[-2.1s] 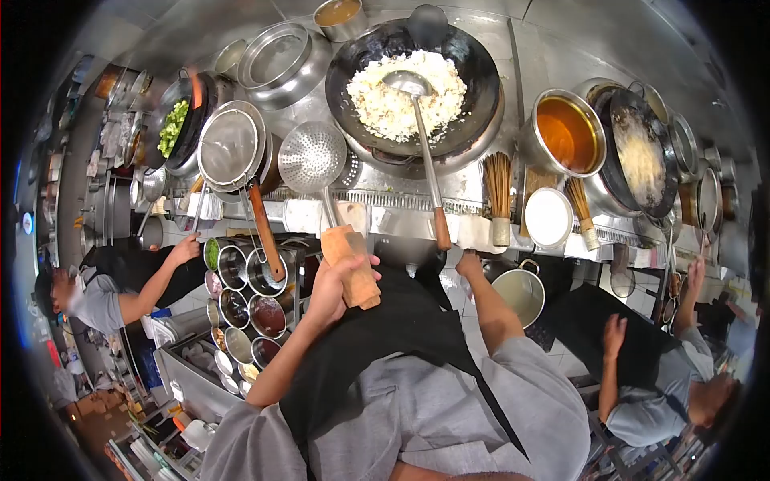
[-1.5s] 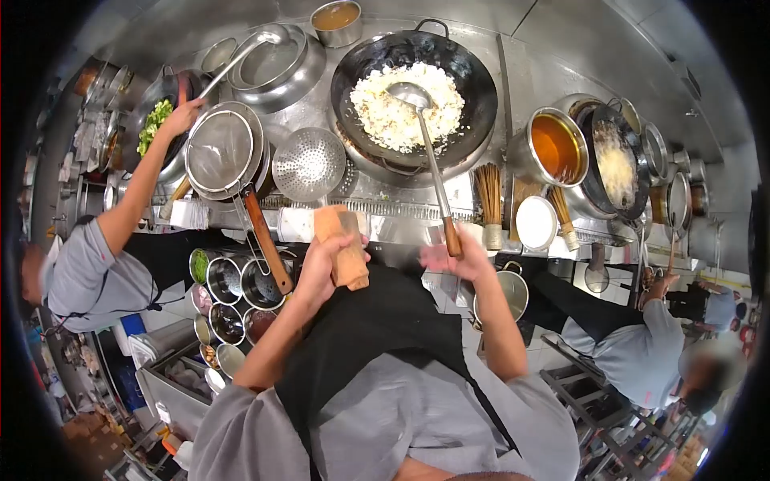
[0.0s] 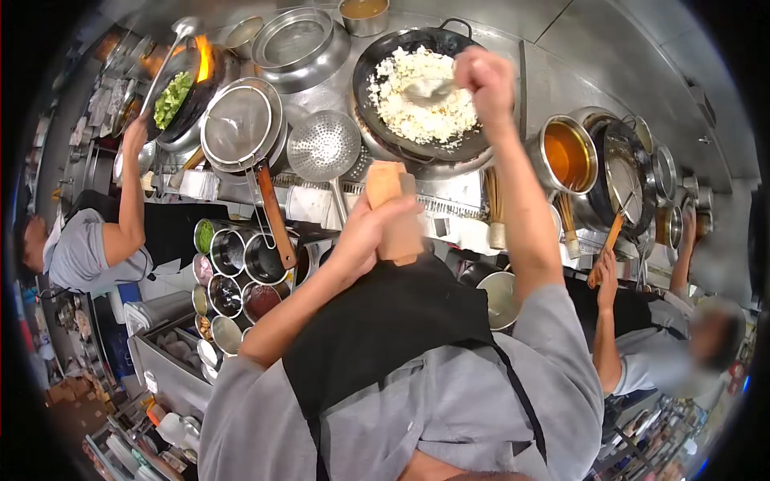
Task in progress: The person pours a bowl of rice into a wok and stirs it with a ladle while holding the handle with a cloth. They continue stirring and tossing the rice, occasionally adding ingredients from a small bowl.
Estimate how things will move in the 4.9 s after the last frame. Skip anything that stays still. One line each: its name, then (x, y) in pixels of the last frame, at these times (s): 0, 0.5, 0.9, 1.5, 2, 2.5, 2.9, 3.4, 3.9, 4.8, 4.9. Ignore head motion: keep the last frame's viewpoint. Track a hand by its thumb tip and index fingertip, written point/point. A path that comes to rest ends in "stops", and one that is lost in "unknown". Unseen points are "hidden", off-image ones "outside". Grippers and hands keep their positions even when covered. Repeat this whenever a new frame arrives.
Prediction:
long metal ladle with wooden handle: (443, 88) (397, 111) (469, 123) (432, 94) (494, 83) (474, 85) (483, 78) (439, 58) (484, 92) (419, 105) (446, 102)
folded orange cloth: (393, 212) (388, 148) (417, 186) (402, 178) (408, 167) (392, 194) (387, 206) (429, 159) (428, 162) (414, 163) (416, 163)
left hand: (408, 198)/(404, 184) (415, 136)/(422, 143) (416, 166)/(426, 173) (402, 168)/(410, 171) (411, 156)/(413, 155) (401, 190)/(404, 189) (408, 206)/(397, 182) (427, 174)/(421, 157) (425, 175)/(419, 156) (418, 140)/(427, 146) (417, 142)/(424, 145)
right hand: (478, 61)/(474, 81) (414, 122)/(403, 129) (575, 88)/(546, 106) outside/(493, 26) unknown

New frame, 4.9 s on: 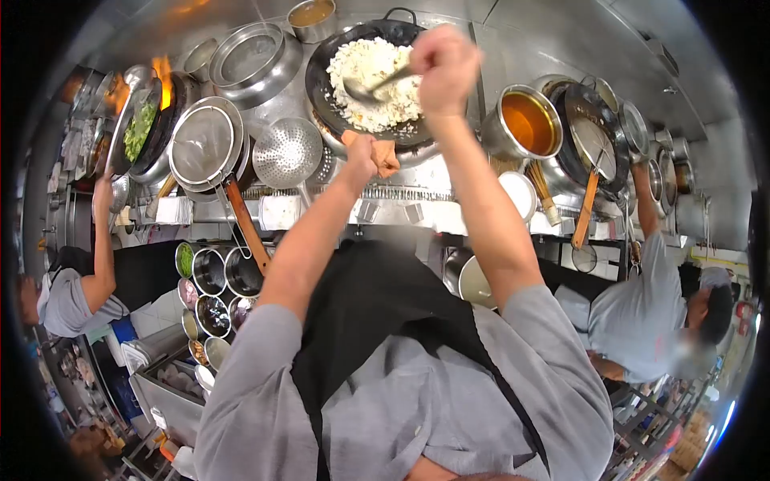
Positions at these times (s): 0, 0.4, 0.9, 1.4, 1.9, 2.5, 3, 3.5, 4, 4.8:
long metal ladle with wooden handle: (387, 82) (414, 122) (377, 81) (409, 59) (396, 81) (371, 64) (381, 97) (415, 82) (389, 87) (404, 44)
folded orange cloth: (378, 154) (381, 169) (370, 176) (374, 161) (343, 174) (307, 222) (296, 233) (307, 196) (315, 225) (305, 237)
perforated steel skimmer: (289, 156) (289, 156) (289, 156) (289, 156) (289, 156) (288, 156) (280, 106) (289, 81) (297, 151) (288, 157)
left hand: (376, 134)/(383, 136) (376, 149)/(387, 152) (365, 162)/(371, 164) (370, 149)/(373, 151) (357, 184)/(344, 179) (303, 208)/(313, 204) (306, 227)/(298, 207) (317, 192)/(308, 184) (316, 218)/(323, 215) (312, 224)/(311, 206)
right hand: (440, 34)/(427, 58) (527, 72)/(495, 96) outside/(403, 8) unknown

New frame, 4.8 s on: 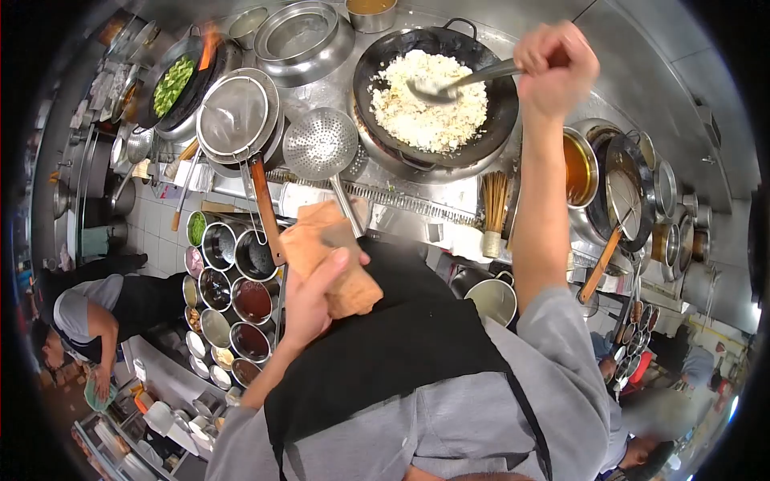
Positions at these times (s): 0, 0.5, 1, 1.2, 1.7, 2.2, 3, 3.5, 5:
long metal ladle with wooden handle: (474, 78) (439, 64) (460, 95) (493, 127) (469, 124) (439, 84) (436, 58) (425, 77) (439, 169)
folded orange cloth: (330, 259) (428, 171) (391, 176) (361, 210) (409, 168) (377, 206) (352, 222) (347, 221) (320, 246)
left hand: (340, 250)/(341, 226) (423, 186)/(421, 168) (396, 193)/(390, 165) (368, 195)/(362, 185) (404, 143)/(408, 155) (381, 182)/(389, 191) (356, 198)/(366, 204) (348, 197)/(360, 204) (313, 226)/(321, 231)
right hand: (571, 38)/(548, 54) (509, 59)/(495, 73) (499, 62)/(502, 77) (613, 119)/(592, 129) (609, 114)/(575, 131) (510, 102)/(497, 107) (533, 58)/(508, 72) (518, 68)/(499, 80) (441, 79)/(440, 79)

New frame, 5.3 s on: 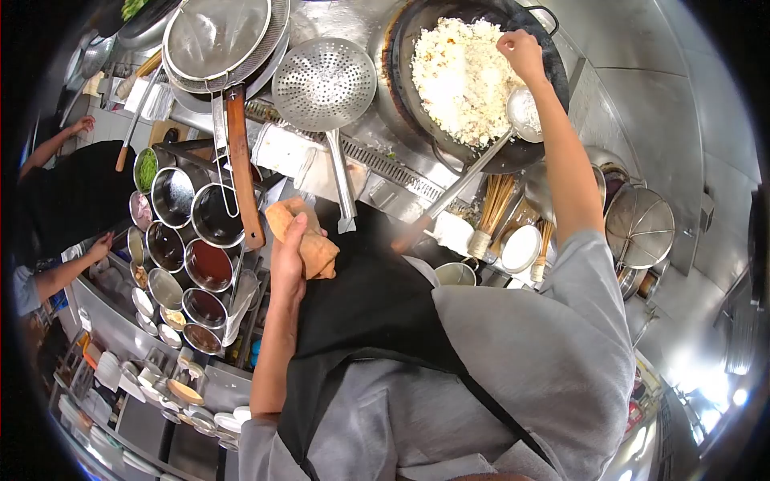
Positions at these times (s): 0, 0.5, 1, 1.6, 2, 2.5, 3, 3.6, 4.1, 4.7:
long metal ladle with wooden handle: (472, 172) (472, 172) (481, 170) (496, 167) (477, 166) (482, 167) (474, 174) stops
folded orange cloth: (304, 239) (294, 226) (347, 240) (411, 318) (443, 360) (419, 328) (377, 275) (354, 246) (354, 255) (367, 261)
left hand: (300, 214)/(305, 212) (295, 207)/(306, 192) (367, 240)/(366, 207) (428, 323)/(428, 291) (459, 370)/(467, 335) (431, 352)/(434, 304) (395, 290)/(403, 249) (372, 260)/(382, 229) (372, 266)/(381, 233) (384, 271)/(391, 240)
right hand: (499, 46)/(503, 44) (418, 111)/(420, 103) (429, 201)/(433, 196) (484, 237)/(492, 222) (463, 223)/(472, 212) (456, 229)/(469, 213) (461, 238)/(463, 230) (577, 310)/(585, 297) (581, 314)/(591, 302) (566, 309)/(576, 297)

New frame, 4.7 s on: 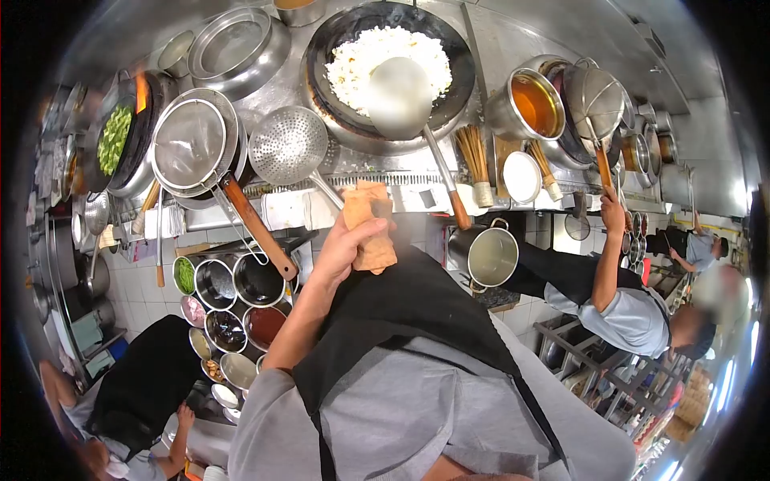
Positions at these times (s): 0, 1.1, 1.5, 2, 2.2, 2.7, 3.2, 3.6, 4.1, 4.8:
long metal ladle with wooden handle: (434, 147) (434, 147) (434, 147) (434, 147) (434, 147) (434, 147) (437, 115) (436, 76) (417, 56) (408, 63)
folded orange cloth: (369, 226) (420, 255) (433, 244) (467, 237) (470, 240) (461, 228) (428, 206) (411, 215) (415, 201) (381, 178)
left hand: (383, 223)/(381, 204) (427, 261)/(429, 241) (434, 273)/(435, 227) (469, 269)/(471, 236) (468, 263)/(472, 222) (464, 243)/(466, 214) (442, 208)/(415, 175) (430, 215)/(400, 185) (425, 192)/(406, 170) (373, 147)/(386, 160)
right hand: (600, 203)/(599, 187) (467, 329)/(465, 327) (457, 329)/(454, 330) (468, 318)/(462, 307) (471, 317)/(470, 314) (477, 200)/(471, 197) (468, 201)/(476, 172) (463, 89)/(467, 82) (449, 40)/(447, 47) (462, 37)/(456, 53)

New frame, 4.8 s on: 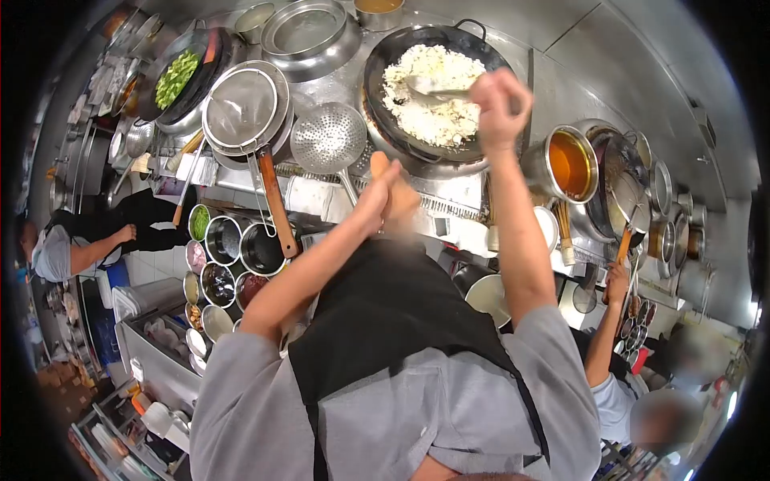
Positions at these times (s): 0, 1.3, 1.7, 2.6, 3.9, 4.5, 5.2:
black wok with rice: (440, 93) (429, 126) (439, 108) (454, 89) (447, 97) (444, 101) (443, 114)
long metal ladle with wooden handle: (445, 93) (467, 110) (494, 82) (467, 69) (505, 92) (505, 125) (486, 125)
folded orange cloth: (396, 192) (398, 226) (404, 199) (434, 215) (435, 165) (385, 196) (428, 185)
left hand: (397, 162)/(407, 178) (408, 202)/(415, 205) (410, 185)/(410, 184) (454, 218)/(452, 199) (432, 178)/(428, 160) (390, 178)/(390, 177) (430, 161)/(437, 167)
right hand: (493, 78)/(485, 93) (533, 105)/(515, 119) (615, 19)/(595, 44) (551, 84)/(526, 90) (604, 62)/(587, 76) (612, 120)/(597, 134) (603, 99)/(590, 117)

